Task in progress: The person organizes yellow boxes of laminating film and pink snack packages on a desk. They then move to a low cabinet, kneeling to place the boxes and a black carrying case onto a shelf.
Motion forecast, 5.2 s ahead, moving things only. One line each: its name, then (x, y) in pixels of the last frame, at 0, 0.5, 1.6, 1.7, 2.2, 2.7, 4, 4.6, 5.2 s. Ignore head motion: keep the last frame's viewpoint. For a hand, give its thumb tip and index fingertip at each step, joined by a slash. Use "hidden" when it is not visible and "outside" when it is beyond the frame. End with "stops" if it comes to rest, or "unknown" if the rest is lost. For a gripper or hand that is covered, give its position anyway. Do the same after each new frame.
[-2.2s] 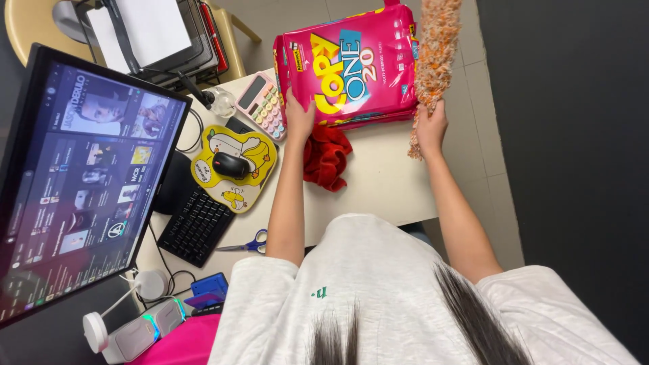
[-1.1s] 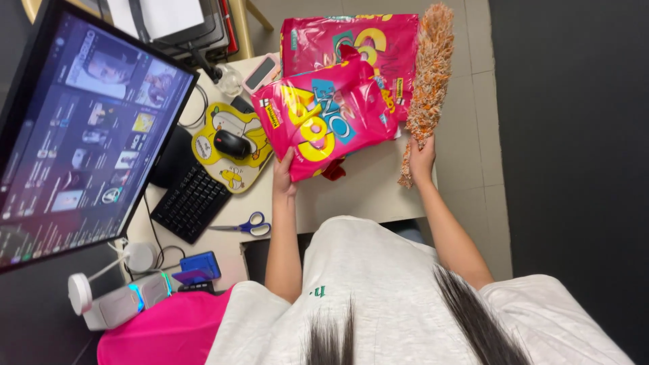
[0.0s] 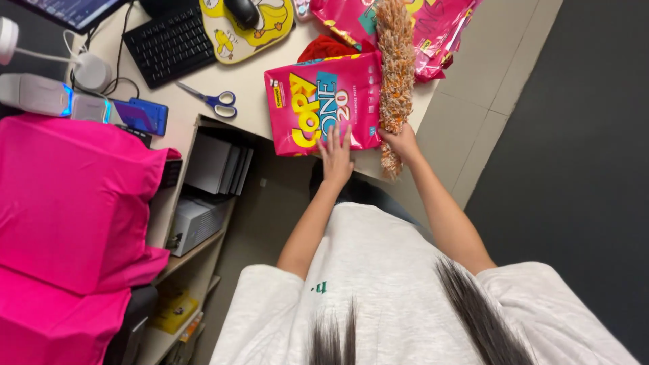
pink Copy One paper pack: (324, 104) (316, 81) (332, 141) (329, 148) (317, 128) (313, 121) (323, 116) stops
orange fluffy duster: (396, 76) (378, 66) (380, 49) stops
left hand: (355, 163)/(346, 126) (330, 105)/(314, 86) (315, 181)/(319, 161) (315, 196)/(321, 176) (335, 172)/(342, 154) (324, 172)/(337, 148) (374, 198)/(364, 185) (484, 97)/(475, 77) outside
right hand: (378, 129)/(381, 122) (365, 118)/(361, 117) (388, 75)/(352, 87) (358, 99)/(343, 98) (346, 109)/(338, 84) (371, 120)/(365, 97) (381, 202)/(365, 185) (498, 97)/(494, 66) outside

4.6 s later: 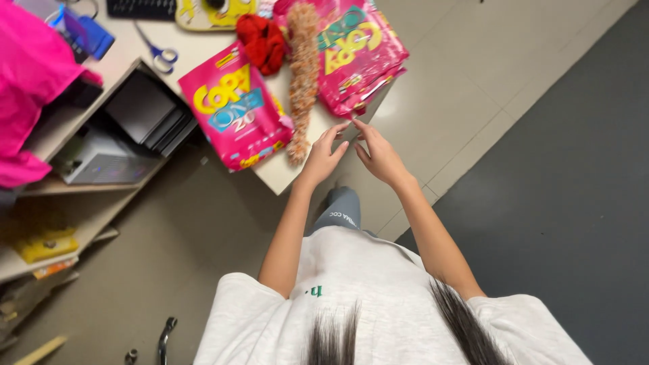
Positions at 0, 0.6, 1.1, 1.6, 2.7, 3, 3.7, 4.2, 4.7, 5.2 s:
black mesh paper tray with ribbon handle: hidden outside outside outside outside outside outside (383, 21) (359, 54) (309, 107)
left hand: (347, 144)/(346, 125) (438, 24)/(438, 9) outside outside outside outside outside (391, 8)/(383, 11) (357, 60)/(352, 62) (311, 132)/(298, 135)
right hand: (355, 148)/(355, 120) (445, 21)/outside outside outside outside outside outside outside outside (314, 21)/(301, 17)

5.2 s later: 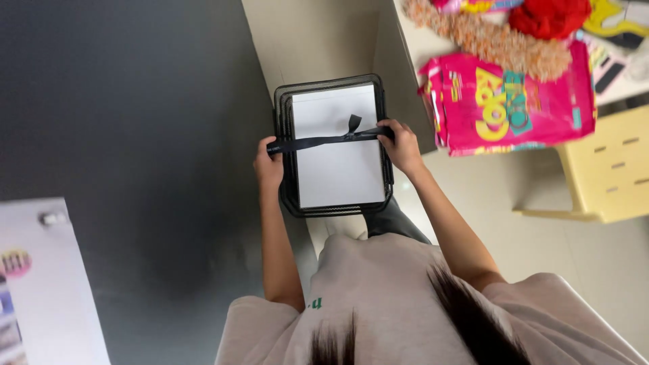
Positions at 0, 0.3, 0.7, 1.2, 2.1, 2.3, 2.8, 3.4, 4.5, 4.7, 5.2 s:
black mesh paper tray with ribbon handle: (335, 146) (303, 128) (278, 117) (251, 81) outside outside outside outside outside (298, 2) (302, 1)
left hand: (279, 151)/(274, 138) (253, 135)/(247, 125) (236, 133)/(233, 121) (217, 106)/(214, 94) outside outside outside outside outside (266, 5)/(273, 4) (269, 14)/(274, 11)
right hand: (380, 137)/(381, 123) (346, 117)/(347, 104) (322, 102)/(324, 92) (299, 76)/(300, 67) outside outside outside outside (322, 25)/(326, 20) (324, 45)/(326, 42) (320, 43)/(327, 39)

